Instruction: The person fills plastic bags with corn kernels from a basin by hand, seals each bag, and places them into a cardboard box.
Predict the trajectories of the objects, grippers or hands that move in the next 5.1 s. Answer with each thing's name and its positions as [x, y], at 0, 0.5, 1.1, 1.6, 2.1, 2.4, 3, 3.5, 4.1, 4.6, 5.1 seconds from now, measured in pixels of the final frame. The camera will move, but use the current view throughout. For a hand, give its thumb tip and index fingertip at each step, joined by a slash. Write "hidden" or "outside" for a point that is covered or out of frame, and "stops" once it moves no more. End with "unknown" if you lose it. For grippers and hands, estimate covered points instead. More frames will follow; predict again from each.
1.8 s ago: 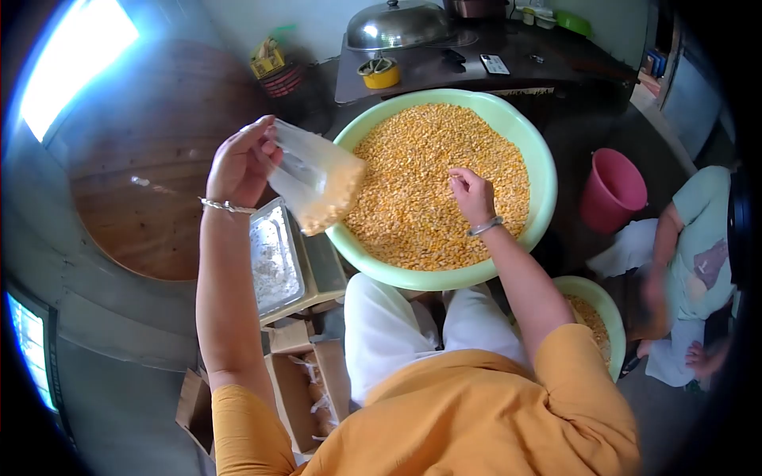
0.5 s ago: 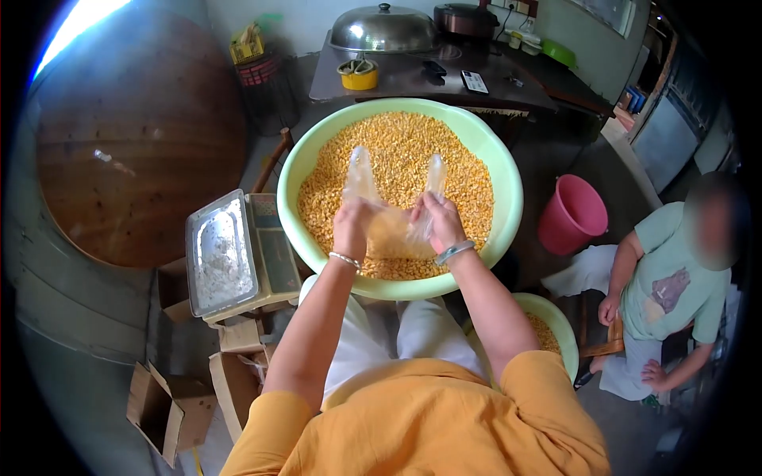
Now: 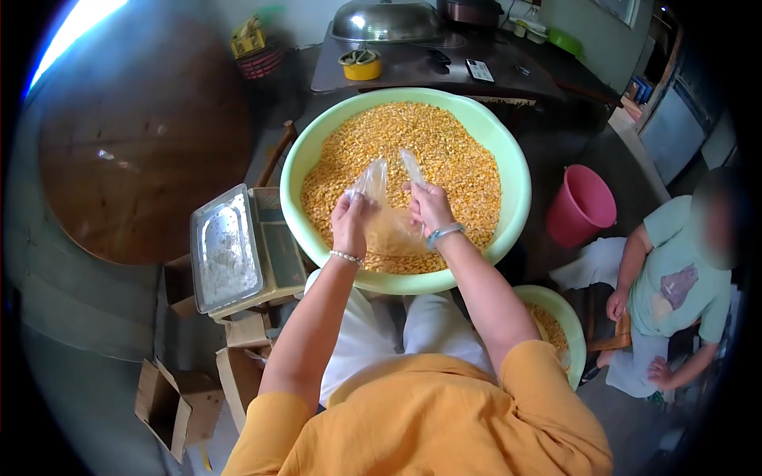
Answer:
clear plastic bag of corn: [391, 224] [411, 239] [404, 231] [403, 224] [400, 230] [405, 230] [394, 231] [393, 226] [394, 225] [412, 234] [416, 229]
left hand: [359, 192]/[364, 192] [425, 203]/[429, 198] [406, 195]/[413, 186] [402, 215]/[385, 168] [387, 205]/[393, 204] [393, 208]/[397, 208] [394, 201]/[400, 194] [373, 197]/[369, 195] [380, 185]/[383, 181] [410, 226]/[406, 208] [413, 212]/[407, 216]
right hand: [415, 181]/[403, 189] [407, 234]/[405, 220] [412, 206]/[409, 214] [421, 184]/[411, 199] [409, 201]/[405, 214] [401, 210]/[398, 207] [400, 196]/[401, 190] [406, 189]/[404, 187] [403, 197]/[399, 191] [406, 187]/[410, 201] [422, 173]/[421, 180]

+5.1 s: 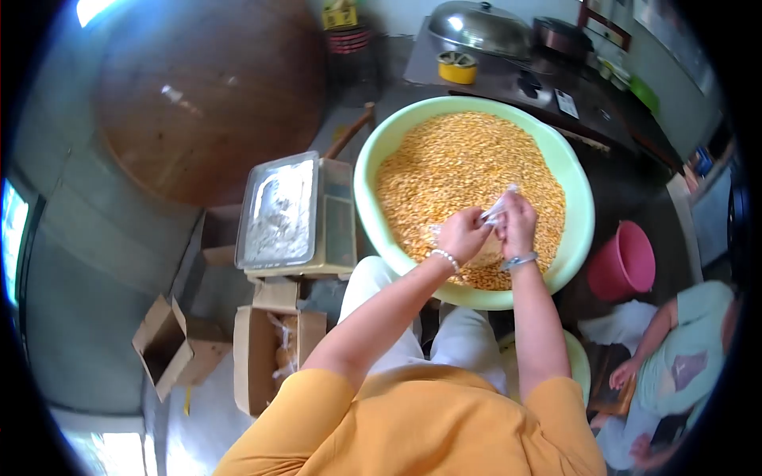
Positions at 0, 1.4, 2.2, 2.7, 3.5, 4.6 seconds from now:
clear plastic bag of corn: [486, 244] [240, 349] [280, 386] [287, 386] [287, 381] hidden
left hand: [488, 227]/[480, 229] [223, 341]/[225, 335] [268, 387]/[266, 384] [290, 390]/[288, 387] [295, 404]/[299, 398] [420, 194]/[417, 178]
right hand: [506, 192]/[503, 198] [493, 200]/[487, 204] [486, 206]/[481, 210] [480, 210]/[476, 216] [468, 221]/[467, 227] [553, 257]/[551, 254]

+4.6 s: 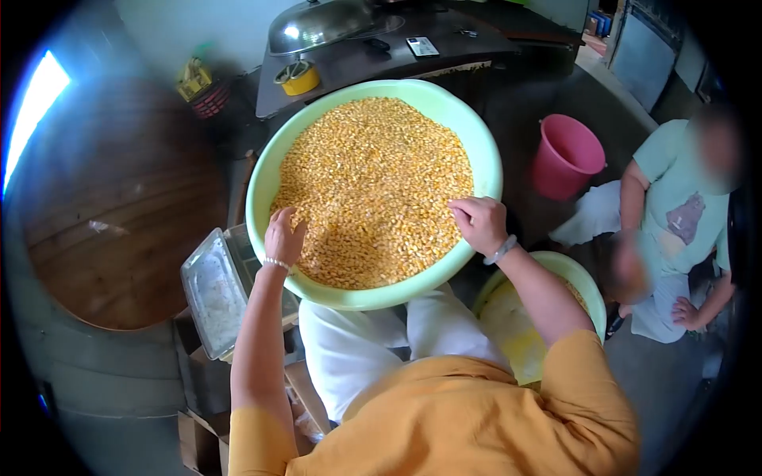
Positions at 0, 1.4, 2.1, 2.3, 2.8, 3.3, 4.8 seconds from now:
clear plastic bag: hidden hidden [512, 319] [512, 319] [514, 318] [529, 318] [446, 271]
left hand: [302, 224]/[293, 210] [380, 277]/[387, 259] [338, 248]/[338, 241] [338, 248]/[339, 243] [339, 248]/[339, 244] [339, 249]/[339, 243] [425, 271]/[424, 273]
right hand: [458, 210]/[453, 209] [459, 210]/[458, 211] [530, 323]/[528, 312] [530, 320]/[533, 307] [531, 319]/[532, 315] [562, 297]/[560, 297] [490, 292]/[485, 291]

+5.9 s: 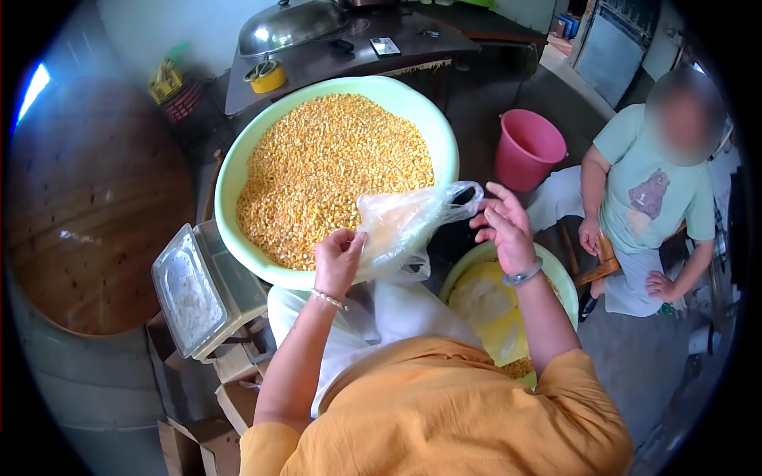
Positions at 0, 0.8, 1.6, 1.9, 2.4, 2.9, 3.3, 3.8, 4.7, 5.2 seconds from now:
clear plastic bag: [402, 228] [366, 233] [377, 222] [360, 220] [348, 216] [325, 216] [317, 211] [314, 212] [313, 214] [319, 211]
left hand: [363, 235]/[362, 245] [370, 239]/[333, 203] [352, 226]/[333, 174] [317, 208]/[317, 204] [292, 214]/[295, 205] [285, 220]/[273, 207] [280, 227]/[272, 215] [268, 226]/[265, 216] [263, 227]/[258, 211] [276, 222]/[267, 225]
right hand: [488, 208]/[488, 185] [375, 220]/[377, 221] [387, 203]/[386, 200] [391, 189]/[385, 177] [358, 243]/[360, 246] [325, 249]/[306, 248] [304, 254]/[293, 249] [301, 247]/[297, 246] [316, 259]/[322, 252] [294, 252]/[286, 251]

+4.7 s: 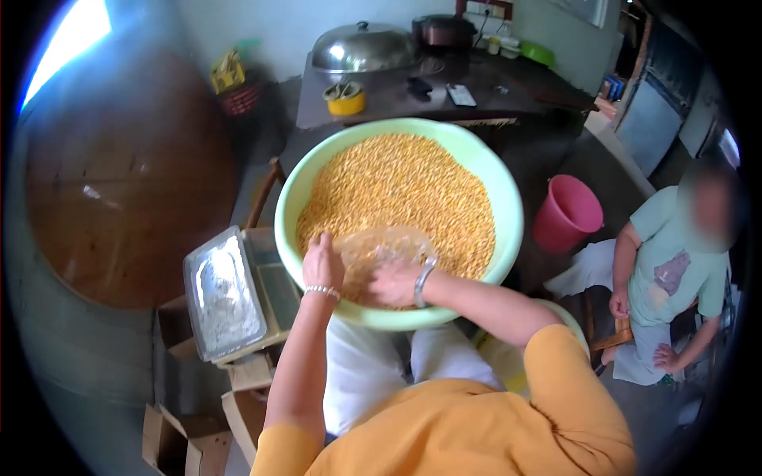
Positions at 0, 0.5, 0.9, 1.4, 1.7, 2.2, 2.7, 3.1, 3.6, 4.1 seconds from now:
left hand: [333, 255]/[331, 238] [347, 253]/[336, 254] [349, 248]/[337, 257] [351, 250]/[340, 257] [353, 250]/[343, 260] [347, 250]/[340, 254] [346, 249]/[340, 251] [337, 251]/[337, 244] [333, 250]/[331, 234] [340, 245]/[335, 232]
right hand: [381, 298]/[387, 292] [370, 289]/[361, 287] [450, 233]/[453, 226] [439, 231]/[443, 232] [411, 191]/[418, 204] [367, 249]/[366, 248] [369, 302]/[372, 299] [358, 295]/[354, 293] [443, 235]/[442, 227] [613, 125]/[615, 106]

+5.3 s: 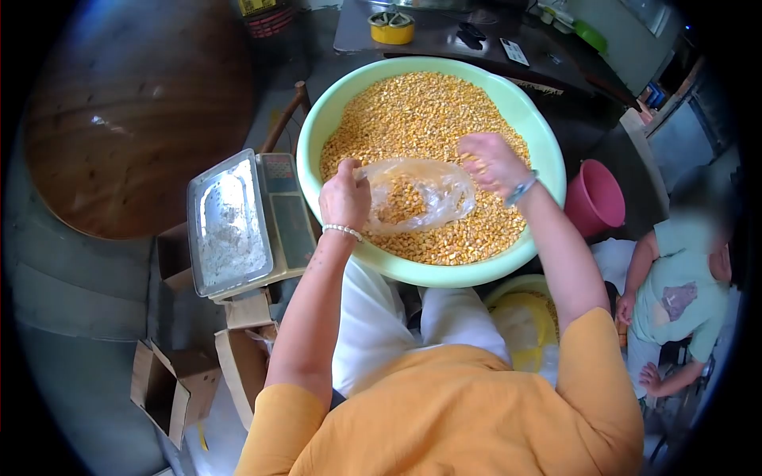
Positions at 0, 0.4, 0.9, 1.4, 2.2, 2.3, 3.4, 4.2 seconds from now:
left hand: [360, 178]/[356, 166] [364, 178]/[355, 165] [364, 180]/[359, 166] [374, 180]/[362, 163] [373, 182]/[362, 170] [374, 182]/[363, 170] [367, 177]/[361, 178] [372, 185]/[366, 181]
right hand: [460, 143]/[460, 154] [366, 179]/[361, 182] [399, 205]/[387, 202] [432, 186]/[411, 185] [465, 196]/[470, 191] [465, 195]/[470, 191] [376, 183]/[377, 190] [440, 197]/[437, 195]

